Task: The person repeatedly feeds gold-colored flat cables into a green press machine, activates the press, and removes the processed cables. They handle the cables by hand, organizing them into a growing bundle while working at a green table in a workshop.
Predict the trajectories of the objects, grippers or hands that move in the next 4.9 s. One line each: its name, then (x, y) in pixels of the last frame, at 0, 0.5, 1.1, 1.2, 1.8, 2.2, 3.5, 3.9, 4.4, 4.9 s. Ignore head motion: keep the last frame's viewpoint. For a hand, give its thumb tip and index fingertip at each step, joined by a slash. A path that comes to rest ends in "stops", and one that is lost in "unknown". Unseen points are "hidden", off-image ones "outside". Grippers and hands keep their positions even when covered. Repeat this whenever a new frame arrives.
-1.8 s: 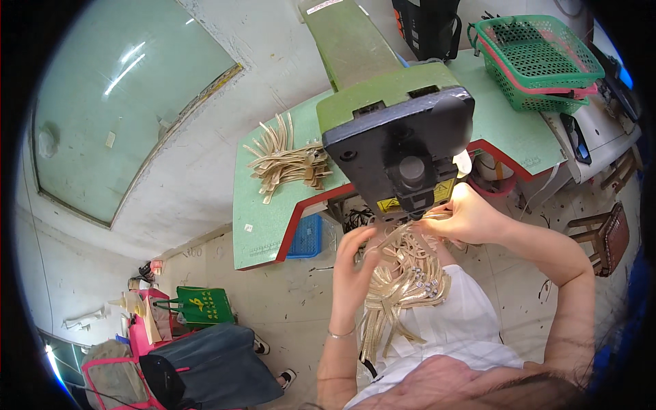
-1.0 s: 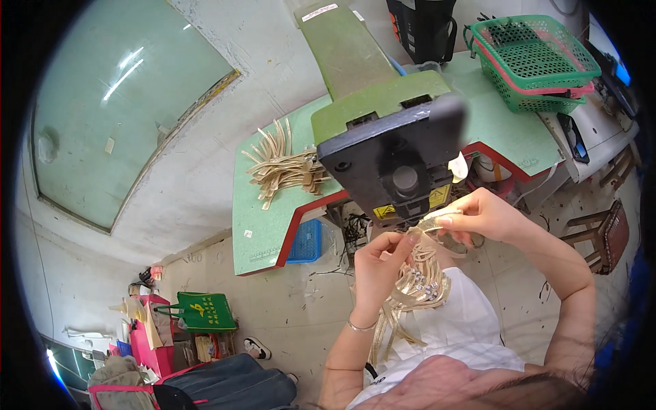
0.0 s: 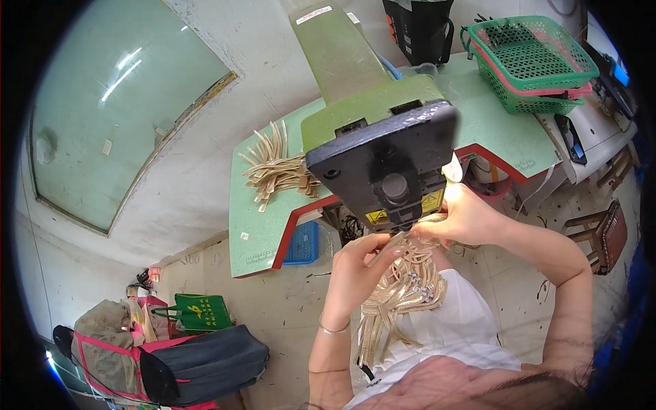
gold flat strap: (407, 235) (420, 232) (346, 265) (296, 239) (268, 171) (273, 168) hidden hidden hidden hidden
gold flat strap: hidden hidden hidden hidden hidden (374, 291) (367, 240) (372, 239) (366, 244) (437, 248)
left hand: (394, 246)/(390, 242) (405, 240)/(412, 245) (331, 252)/(341, 249) (292, 219)/(301, 218) (298, 183)/(291, 178) (368, 299)/(363, 295) (311, 219)/(319, 224) (426, 243)/(431, 239) (371, 251)/(382, 255) (441, 286)/(453, 290)
right hand: (418, 232)/(426, 229) (433, 231)/(455, 235) (415, 238)/(417, 247) (422, 240)/(425, 250) (386, 302)/(385, 293) (390, 296)/(388, 289) (438, 218)/(437, 201) (421, 232)/(406, 210) (419, 234)/(420, 219) (433, 249)/(425, 258)

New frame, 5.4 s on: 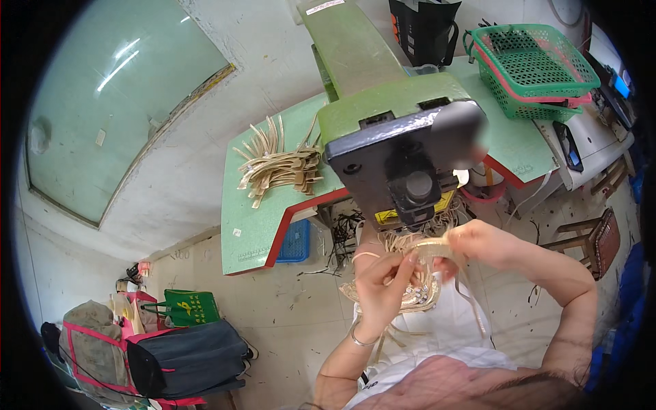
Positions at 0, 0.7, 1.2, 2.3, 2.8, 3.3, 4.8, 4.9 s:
gold flat strap: (436, 247) (443, 223) (418, 236) (446, 220) (440, 213) (395, 240) (262, 160) (272, 138)
left hand: (415, 261)/(418, 259) (406, 238)/(420, 246) (386, 254)/(400, 254) (390, 250)/(396, 254) (395, 241)/(403, 251) (352, 268)/(365, 275) (273, 144)/(279, 151) (283, 135)/(280, 140)
right hand: (446, 240)/(437, 259) (459, 195)/(470, 229) (435, 227)/(431, 226) (465, 194)/(445, 231) (463, 206)/(446, 209) (429, 228)/(430, 236) (407, 286)/(401, 282) (391, 300)/(384, 293)

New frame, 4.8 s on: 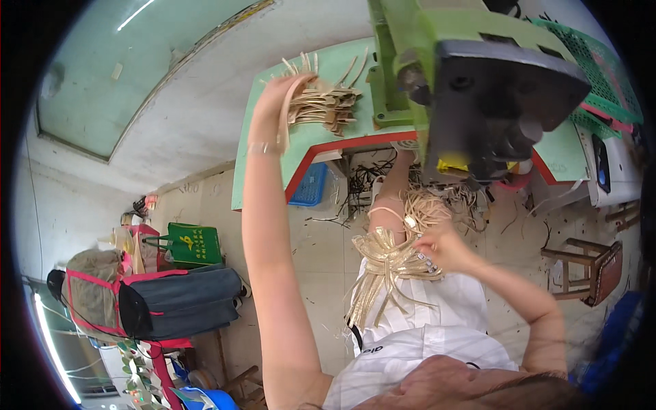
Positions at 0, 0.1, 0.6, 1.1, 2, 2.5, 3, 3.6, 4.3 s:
gold flat strap: (291, 94) (304, 75) (290, 95) (292, 100) hidden hidden hidden hidden hidden
gold flat strap: hidden hidden hidden (379, 245) (468, 197) (423, 198) (399, 191) (400, 191) (432, 236)
left hand: (308, 78)/(312, 87) (318, 72)/(313, 78) (327, 96)/(321, 88) (366, 253)/(365, 244) (442, 209)/(447, 223) (384, 189)/(393, 198) (404, 225)/(402, 210) (418, 205)/(427, 207) (451, 242)/(449, 268)
right hand: (421, 252)/(415, 247) (401, 264)/(396, 254) (390, 257)/(392, 248) (393, 261)/(395, 252) (487, 188)/(486, 178) (475, 184)/(456, 162) (469, 191)/(458, 170) (457, 197)/(446, 173) (445, 231)/(428, 232)

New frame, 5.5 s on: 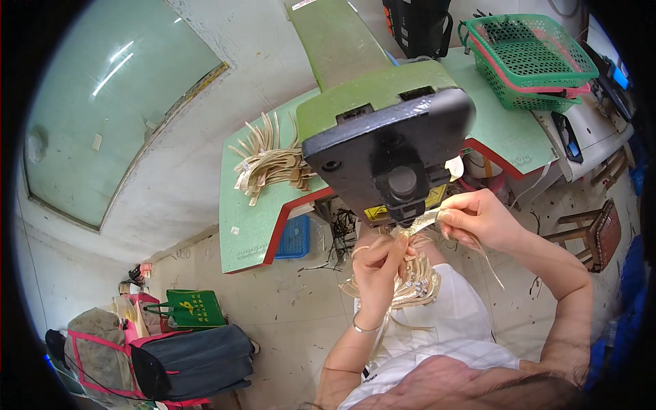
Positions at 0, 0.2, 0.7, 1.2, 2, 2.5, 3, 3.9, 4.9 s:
gold flat strap: (425, 219) (410, 234) (406, 229) (440, 220) (444, 203) (389, 236) (401, 227) (258, 140) (263, 159)
left hand: (402, 242)/(411, 242) (389, 250)/(400, 247) (399, 238)/(392, 239) (393, 243)/(394, 255) (397, 237)/(402, 244) (349, 266)/(361, 272) (381, 237)/(381, 237) (255, 155)/(264, 163) (372, 309)/(362, 310)
right hand: (443, 215)/(442, 229) (429, 225)/(422, 225) (414, 221)/(410, 195) (463, 190)/(436, 210) (460, 203)/(445, 192) (427, 226)/(424, 224) (412, 222)/(423, 221) (418, 251)/(414, 261) (393, 306)/(387, 297)

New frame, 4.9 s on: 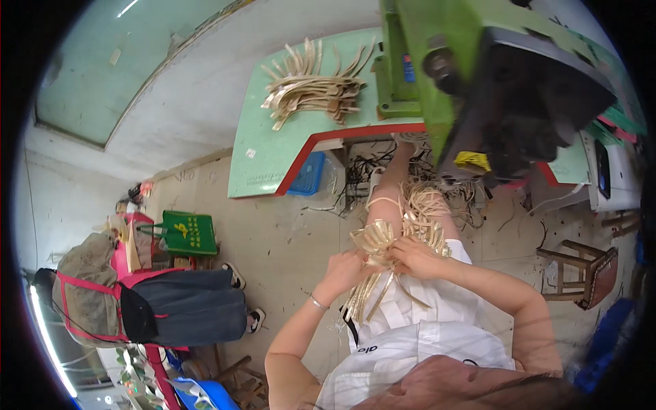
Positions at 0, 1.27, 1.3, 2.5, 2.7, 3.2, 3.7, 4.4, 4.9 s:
gold flat strap: (379, 253) (436, 198) (432, 197) (403, 191) (407, 203) (473, 197) (474, 192) (443, 194) (473, 190)
left hand: (377, 267)/(366, 265) (405, 193)/(411, 206) (398, 188)/(405, 201) (407, 199)/(414, 210) (401, 215)/(413, 229) (444, 209)/(442, 213) (439, 199)/(435, 205) (423, 200)/(416, 201) (435, 206)/(430, 218)
right hand: (398, 269)/(395, 258) (481, 183)/(463, 158) (482, 186)/(465, 160) (463, 198)/(461, 180) (446, 226)/(443, 214) (504, 170)/(498, 222) (498, 184)/(494, 211) (467, 197)/(471, 184) (504, 163)/(499, 164)

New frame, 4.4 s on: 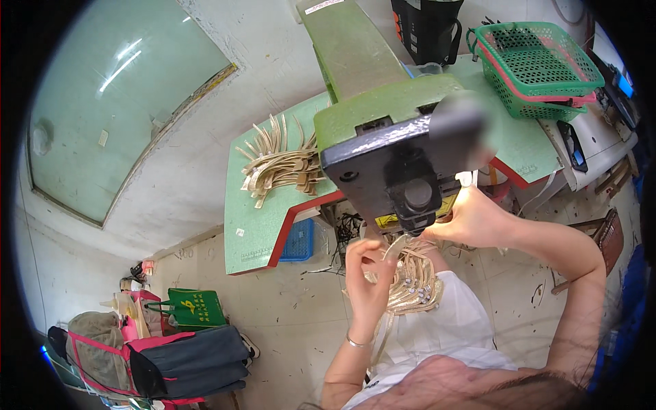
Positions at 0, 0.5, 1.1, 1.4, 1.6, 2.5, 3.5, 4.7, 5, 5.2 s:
gold flat strap: (405, 239) (436, 225) (446, 212) (423, 233) (400, 242) (415, 244) (267, 165) hidden hidden hidden
gold flat strap: hidden hidden hidden hidden hidden hidden hidden (414, 238) (385, 243) (364, 244)
left hand: (389, 248)/(384, 251) (402, 250)/(401, 262) (404, 245)/(409, 253) (383, 260)/(390, 267) (362, 274)/(371, 280) (396, 247)/(399, 257) (290, 148)/(282, 144) (383, 252)/(390, 254) (335, 236)/(338, 240) (306, 223)/(310, 225)
right hand: (424, 236)/(429, 222) (460, 190)/(459, 192) (473, 203)/(457, 203) (454, 209)/(447, 216) (439, 223)/(436, 231) (432, 236)/(431, 242) (379, 304)/(377, 294) (434, 211)/(434, 199) (438, 217)/(437, 200) (440, 219)/(441, 199)

